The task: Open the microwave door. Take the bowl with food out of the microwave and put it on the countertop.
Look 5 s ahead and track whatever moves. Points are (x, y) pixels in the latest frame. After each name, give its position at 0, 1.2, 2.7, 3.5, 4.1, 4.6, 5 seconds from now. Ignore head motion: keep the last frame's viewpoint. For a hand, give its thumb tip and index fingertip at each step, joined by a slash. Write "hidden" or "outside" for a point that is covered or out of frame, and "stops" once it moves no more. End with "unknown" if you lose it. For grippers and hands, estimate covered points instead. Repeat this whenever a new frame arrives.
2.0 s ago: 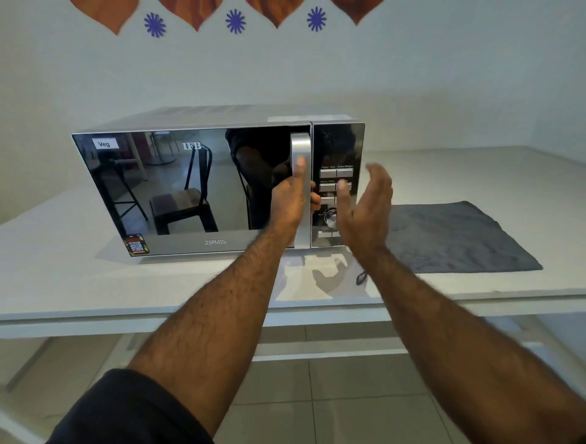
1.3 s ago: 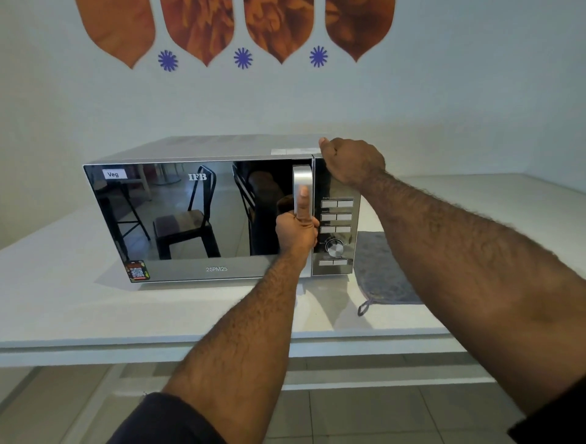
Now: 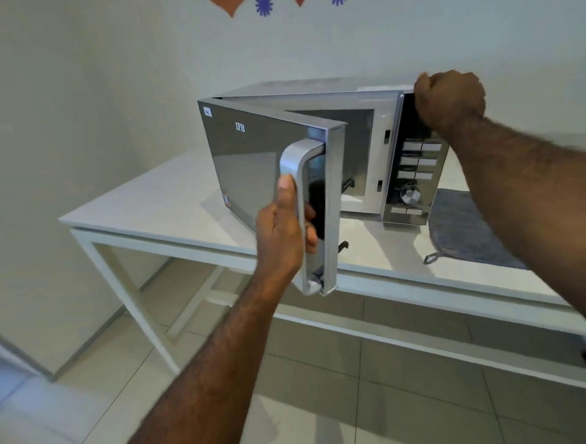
mirrored microwave door with silver handle: (256, 179) (166, 209) (174, 185) stops
glass bowl with orange food: hidden (318, 166) (310, 163) (313, 166) (324, 190) (380, 230) (474, 231)
left hand: (284, 180)/(315, 214) (111, 135)/(95, 122) (273, 136)/(299, 146) (274, 140)/(299, 145) (282, 169)/(309, 171) (337, 211)/(359, 206) (441, 204)/(459, 202)
right hand: (429, 74)/(437, 95) (365, 90)/(377, 95) (334, 138)/(318, 148) (336, 140)/(321, 146) (354, 160)/(339, 168) (426, 197)/(396, 200) (533, 212)/(506, 205)

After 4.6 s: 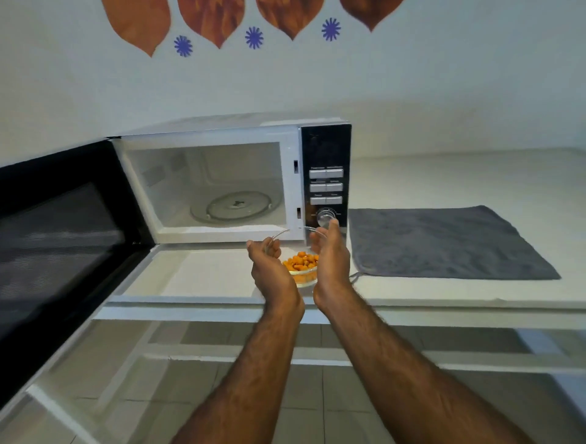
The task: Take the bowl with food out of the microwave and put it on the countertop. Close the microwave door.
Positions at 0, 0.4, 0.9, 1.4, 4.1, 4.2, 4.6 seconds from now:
mirrored microwave door with silver handle: (55, 247) (55, 247) hidden hidden hidden (176, 239) (211, 212)
glass bowl with orange food: (299, 258) (388, 247) (418, 225) (429, 232) hidden hidden (431, 229)
left hand: (251, 245)/(276, 237) (351, 226)/(368, 223) (391, 205)/(404, 206) (406, 213)/(416, 214) unknown
right hand: (334, 222)/(311, 228) (426, 227)/(406, 222) (445, 213)/(433, 207) (457, 224)/(445, 219) (282, 101)/(304, 142) (282, 96)/(301, 141) (310, 91)/(308, 121)

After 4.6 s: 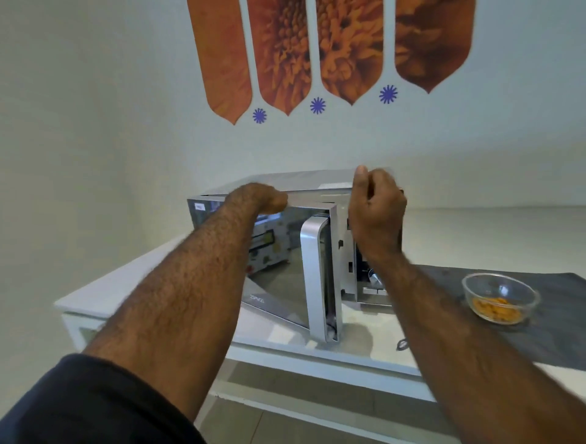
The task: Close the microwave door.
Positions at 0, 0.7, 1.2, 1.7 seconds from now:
mirrored microwave door with silver handle: (270, 261) (270, 246) stops
left hand: (280, 195)/(269, 190) (304, 182)/(298, 188) (304, 181)/(294, 192) (306, 183)/(298, 191)
right hand: (361, 168)/(358, 192) (328, 202)/(329, 234) (332, 198)/(331, 229) (345, 183)/(355, 209)

